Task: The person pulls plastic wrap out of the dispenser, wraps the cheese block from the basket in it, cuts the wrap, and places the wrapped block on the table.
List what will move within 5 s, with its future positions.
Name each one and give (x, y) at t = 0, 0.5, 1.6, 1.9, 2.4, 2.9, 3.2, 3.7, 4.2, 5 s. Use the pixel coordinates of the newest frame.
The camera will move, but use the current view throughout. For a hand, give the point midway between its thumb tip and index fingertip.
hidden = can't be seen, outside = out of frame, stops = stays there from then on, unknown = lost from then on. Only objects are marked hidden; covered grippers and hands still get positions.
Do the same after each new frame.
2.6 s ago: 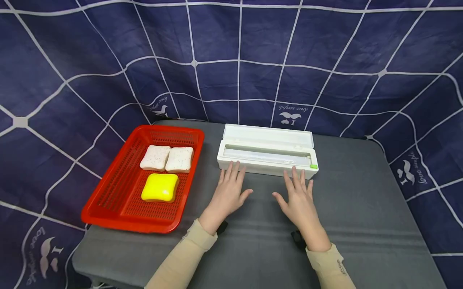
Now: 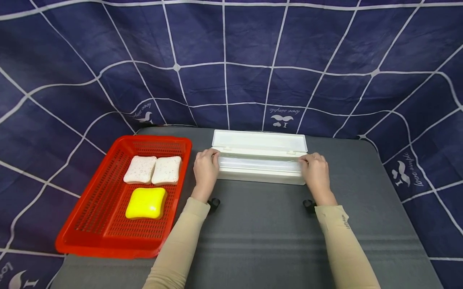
clear plastic wrap sheet: (259, 165) (261, 156) (263, 138) (265, 133) (266, 137) (267, 160) (264, 178) (262, 207) (260, 212) (257, 212)
left hand: (215, 153) (212, 140) (204, 109) (202, 100) (200, 106) (197, 141) (194, 180) (195, 238) (206, 247) (207, 243)
right hand: (300, 160) (308, 150) (328, 116) (337, 107) (344, 117) (345, 156) (344, 195) (332, 242) (310, 253) (302, 249)

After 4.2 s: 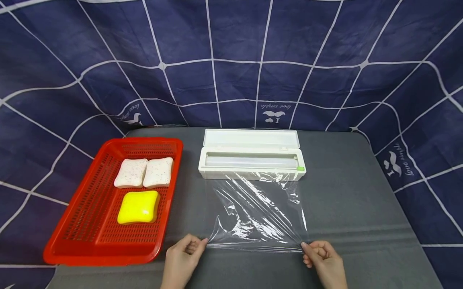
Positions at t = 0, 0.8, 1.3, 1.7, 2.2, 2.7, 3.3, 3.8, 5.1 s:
yellow cheese block: (138, 207) (138, 207) (138, 207) (138, 207) (138, 207) (138, 207) (138, 207) (139, 206) (174, 191)
left hand: (200, 249) (201, 244) (199, 244) (197, 239) (181, 227) (120, 193) (128, 203) (127, 209) (160, 196)
right hand: (305, 248) (297, 245) stops

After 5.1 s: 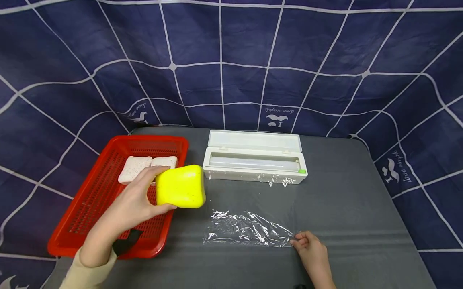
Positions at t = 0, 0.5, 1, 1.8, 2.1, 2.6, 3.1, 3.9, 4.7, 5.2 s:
yellow cheese block: (180, 186) (248, 211) (254, 211) (255, 213) (254, 211) stops
left hand: (167, 191) (237, 213) (246, 212) (247, 213) (246, 213) (232, 219) (228, 241) (228, 235) (230, 231) (229, 229)
right hand: (294, 244) (294, 244) (294, 244) (293, 243) (293, 243) (294, 239) (284, 237) (275, 243) (274, 229) (275, 227)

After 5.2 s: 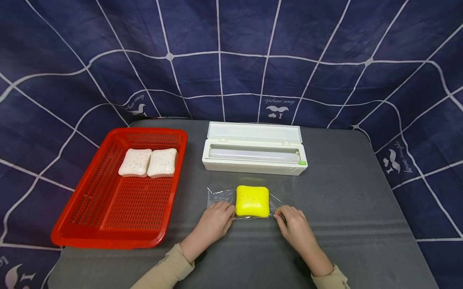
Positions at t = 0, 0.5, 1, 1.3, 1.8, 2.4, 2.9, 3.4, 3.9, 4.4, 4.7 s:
left hand: (229, 221) (227, 218) (229, 218) (229, 214) (229, 210) (230, 223) (232, 221) (232, 220) (220, 177) (204, 153) (204, 154)
right hand: (274, 219) (274, 218) (273, 216) (272, 215) (270, 210) (270, 226) (266, 221) (268, 219) (304, 180) (303, 158) (298, 162)

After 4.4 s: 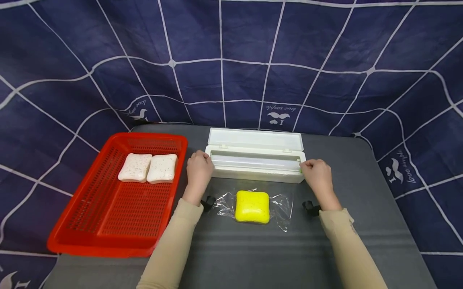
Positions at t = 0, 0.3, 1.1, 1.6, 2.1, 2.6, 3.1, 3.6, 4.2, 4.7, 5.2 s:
left hand: (204, 158) (204, 160) (209, 165) (208, 162) (208, 163) (208, 165) (208, 165) (207, 168) (205, 172) (205, 176) (207, 188)
right hand: (304, 165) (300, 169) (300, 170) (300, 166) (302, 167) (303, 168) (305, 171) (307, 173) (305, 180) (303, 184) (302, 187)

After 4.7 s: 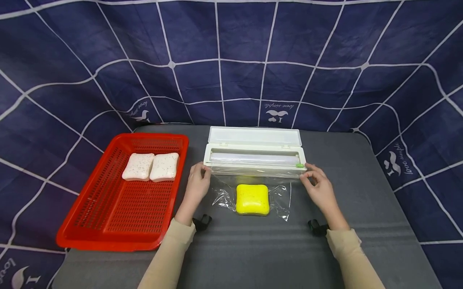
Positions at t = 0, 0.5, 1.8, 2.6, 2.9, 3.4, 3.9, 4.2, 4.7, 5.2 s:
yellow cheese block: (252, 199) (252, 199) (252, 204) (252, 221) (252, 219) (254, 205) (252, 201) (252, 197) (252, 193) (252, 191)
clear plastic wrap sheet: (252, 192) (252, 193) (253, 195) (252, 201) (253, 200) (254, 192) (253, 190) (253, 189) stops
left hand: (205, 172) (207, 184) (229, 224) (232, 238) (233, 232) (237, 212) (236, 202) (234, 193) (235, 185) (232, 172)
right hand: (301, 178) (300, 182) (267, 223) (267, 237) (267, 234) (269, 212) (268, 207) (270, 198) (270, 190) (290, 179)

